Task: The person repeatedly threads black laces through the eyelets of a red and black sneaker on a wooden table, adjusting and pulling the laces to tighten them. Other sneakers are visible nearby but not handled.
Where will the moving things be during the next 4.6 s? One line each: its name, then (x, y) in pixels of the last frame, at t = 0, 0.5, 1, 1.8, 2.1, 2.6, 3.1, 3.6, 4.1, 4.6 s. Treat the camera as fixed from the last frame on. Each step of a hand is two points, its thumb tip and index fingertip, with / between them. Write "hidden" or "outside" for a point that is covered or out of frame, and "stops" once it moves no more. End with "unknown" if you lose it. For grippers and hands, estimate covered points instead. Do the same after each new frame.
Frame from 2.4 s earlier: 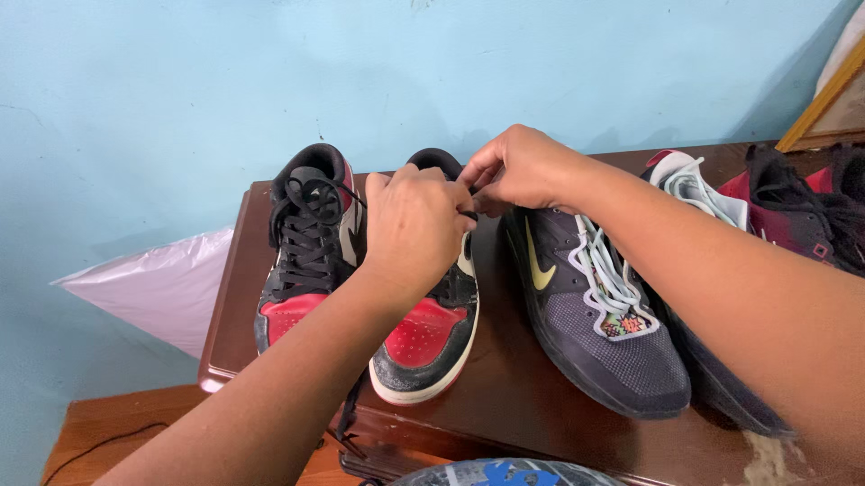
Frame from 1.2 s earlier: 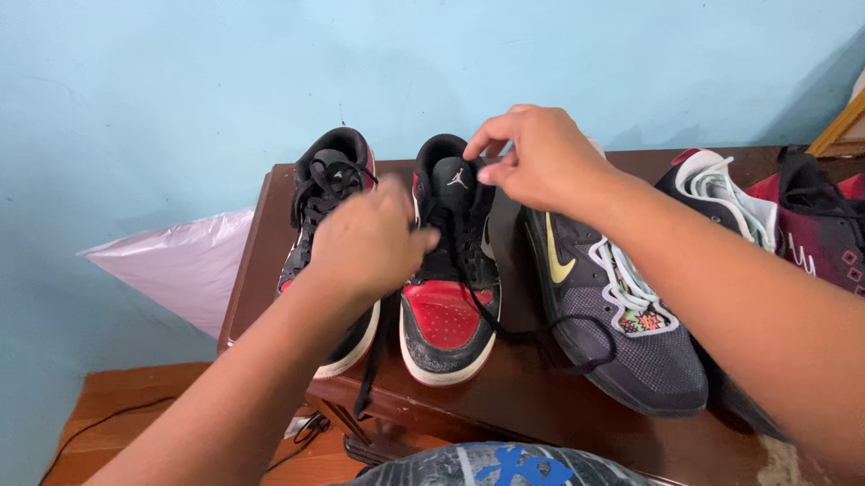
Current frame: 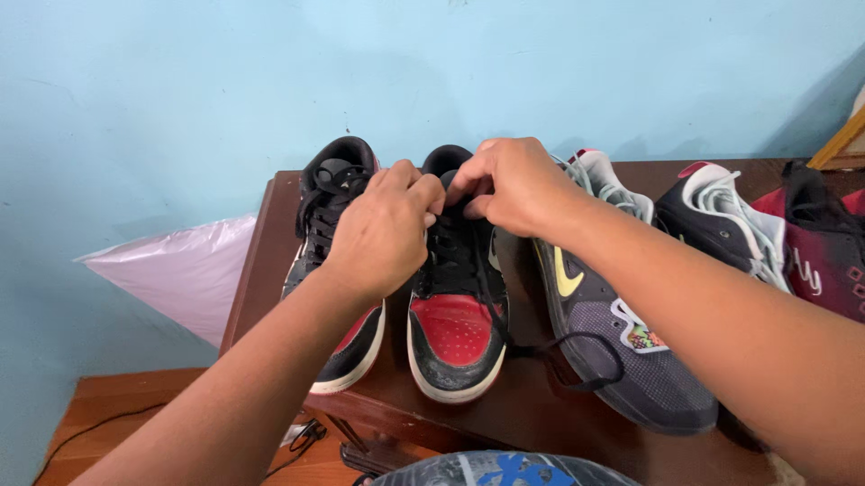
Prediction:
red and black sneaker: (457, 277) (472, 282) (472, 280) (446, 286) (470, 282) (480, 266) (480, 272) (477, 254) (479, 268) (484, 262)
black shoelace: (457, 243) (469, 251) (471, 273) (451, 273) (469, 271) (465, 253) (474, 276) (480, 243) (482, 261) (470, 276)
left hand: (425, 214)/(431, 209) (438, 230)/(440, 225) (434, 186)/(408, 210) (419, 204)/(441, 197) (427, 199)/(434, 193) (442, 210)/(431, 196) (445, 215)/(431, 200) (441, 212)/(431, 199) (451, 230)/(425, 232) (398, 265)/(383, 271)
right hand: (468, 216)/(452, 198) (476, 216)/(456, 204) (434, 247)/(458, 219) (423, 252)/(464, 237) (455, 233)/(461, 230) (483, 289)/(503, 285) (449, 238)/(469, 225) (471, 361)/(498, 357) (445, 197)/(457, 191) (454, 200)/(460, 193)

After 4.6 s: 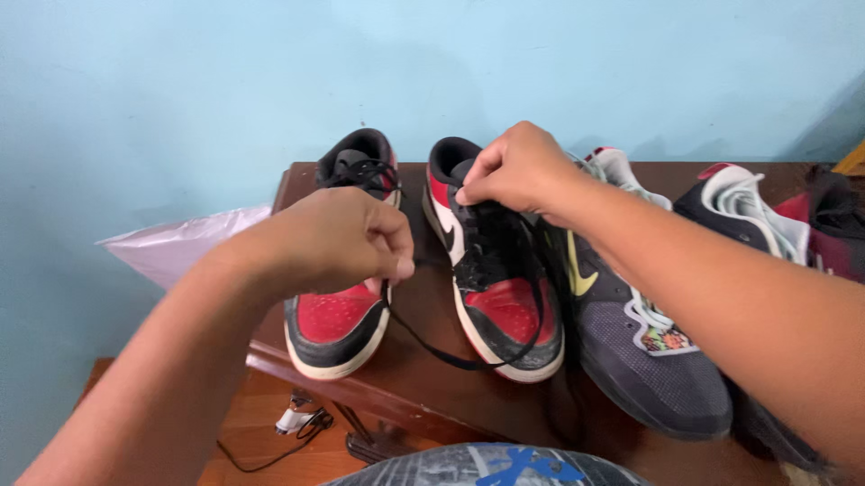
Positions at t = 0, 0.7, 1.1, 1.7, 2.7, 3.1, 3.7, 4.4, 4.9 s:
black shoelace: (480, 277) (496, 257) (499, 267) (470, 254) (500, 213) (489, 177) (491, 257) (495, 257) (492, 275)
left hand: (409, 264)/(393, 269) (462, 238)/(454, 232) (471, 266)/(471, 248) (439, 120)/(441, 130) (480, 233)/(445, 218) (481, 200)/(465, 190) (460, 208)/(463, 190) (471, 206)/(466, 186) (462, 210)/(464, 187)
right hand: (464, 200)/(471, 193) (522, 230)/(533, 222) (519, 255)/(524, 256) (537, 108)/(458, 133) (604, 52)/(568, 48) outside/(593, 6) (483, 232)/(489, 225) (493, 247)/(498, 242) (463, 257)/(475, 246)

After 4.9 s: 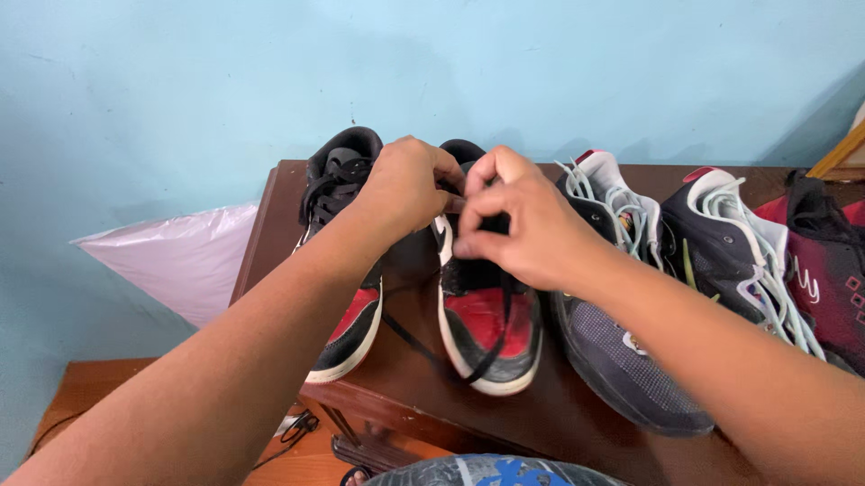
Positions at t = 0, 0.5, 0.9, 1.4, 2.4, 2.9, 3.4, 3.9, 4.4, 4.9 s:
black shoelace: (489, 274) (484, 279) (474, 258) (475, 258) (482, 253) (476, 250) (477, 253) (470, 260) (471, 265) (477, 258)
left hand: (459, 208)/(461, 185) (464, 223)/(462, 204) (455, 206)/(457, 193) (456, 235)/(431, 236) (457, 233)/(445, 228) (426, 215)/(431, 222) (447, 250)/(436, 240) (411, 216)/(414, 214) (437, 228)/(430, 234) (428, 193)/(431, 213)
right hand: (461, 256)/(473, 244) (454, 252)/(476, 237) (464, 291)/(476, 279) (460, 210)/(483, 204) (462, 206)/(478, 193) (459, 207)/(478, 199) (456, 204)/(480, 198) (448, 209)/(470, 204) (476, 233)/(478, 225) (497, 202)/(488, 195)

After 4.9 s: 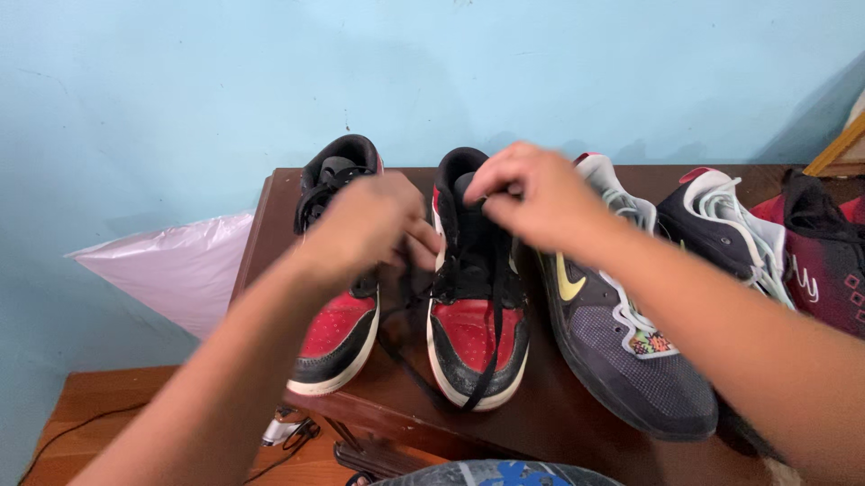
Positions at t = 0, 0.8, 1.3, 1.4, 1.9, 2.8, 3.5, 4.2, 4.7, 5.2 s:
black shoelace: (468, 263) (473, 242) (501, 179) (502, 185) (516, 192) (497, 221) (494, 223) (485, 247) (487, 187) (470, 246)
left hand: (417, 200)/(421, 220) (504, 194)/(490, 204) (456, 28)/(452, 32) (450, 97)/(450, 90) (497, 236)/(486, 220) (489, 238)/(482, 222) (493, 247)/(480, 229) (489, 172)/(490, 164) (505, 149)/(498, 149) (469, 159)/(439, 154)
right hand: (487, 207)/(477, 200) (522, 200)/(507, 200) (551, 21)/(565, 34) outside/(611, 1) (518, 160)/(525, 119) (489, 199)/(508, 183) (485, 201)/(507, 183) (525, 246)/(522, 222) (537, 94)/(540, 58) (500, 225)/(513, 244)

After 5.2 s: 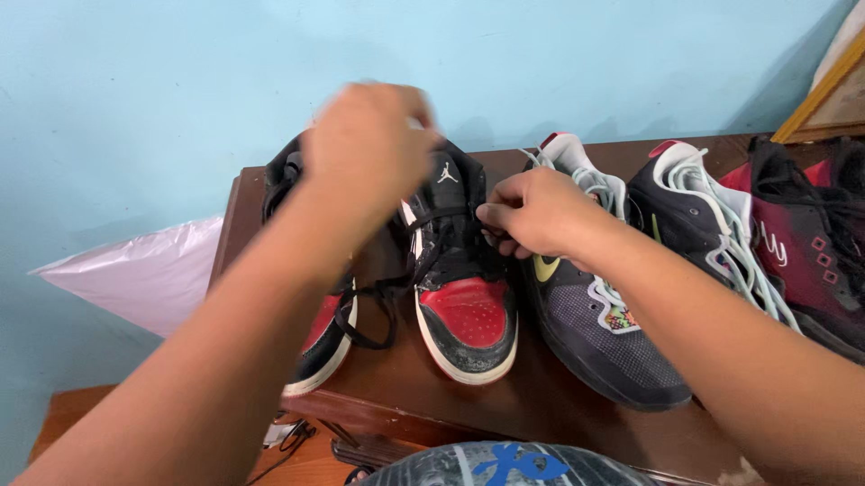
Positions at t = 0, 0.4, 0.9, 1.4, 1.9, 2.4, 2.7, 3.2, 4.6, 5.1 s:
black shoelace: (450, 236) (478, 228) (464, 237) (489, 233) (469, 242) (520, 233) (492, 239) (466, 240) (464, 246) (455, 241)
left hand: (442, 147)/(411, 144) (485, 192)/(457, 174) (479, 202)/(464, 186) (476, 211)/(467, 184) (478, 210)/(468, 183) (473, 209)/(465, 182) (473, 209)/(465, 183) (470, 208)/(463, 183) (445, 217)/(451, 199) (421, 247)/(406, 239)
right hand: (478, 214)/(492, 232) (531, 201)/(535, 207) (502, 213)/(515, 204) (583, 239)/(601, 232) (492, 225)/(504, 219) (620, 249)/(639, 244) (552, 209)/(566, 205) (483, 223)/(495, 217) (510, 247)/(519, 256) (494, 230)/(486, 212)

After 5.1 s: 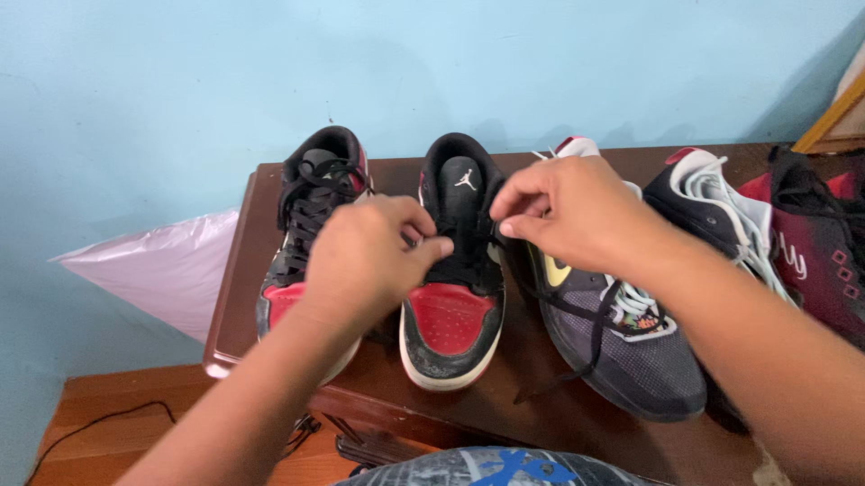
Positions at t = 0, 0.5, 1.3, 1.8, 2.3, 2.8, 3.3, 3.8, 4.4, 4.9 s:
black shoelace: (466, 243) (447, 210) (497, 168) (467, 228) (461, 242) (440, 191) (445, 224) (456, 249) (448, 248) (450, 244)
left hand: (433, 248)/(418, 240) (472, 89)/(461, 99) (484, 234)/(483, 225) (447, 131)/(448, 140) (471, 193)/(461, 176) (352, 31)/(357, 49) (499, 44)/(507, 31) (434, 229)/(408, 246) (431, 231)/(419, 248) (422, 224)/(421, 251)
right hand: (505, 234)/(498, 215) (461, 221)/(453, 195) (527, 54)/(518, 59) (510, 219)/(509, 213) (510, 211)/(510, 197) (566, 133)/(576, 90) (479, 106)/(472, 107) (520, 184)/(514, 189) (479, 226)/(479, 210) (472, 224)/(477, 212)

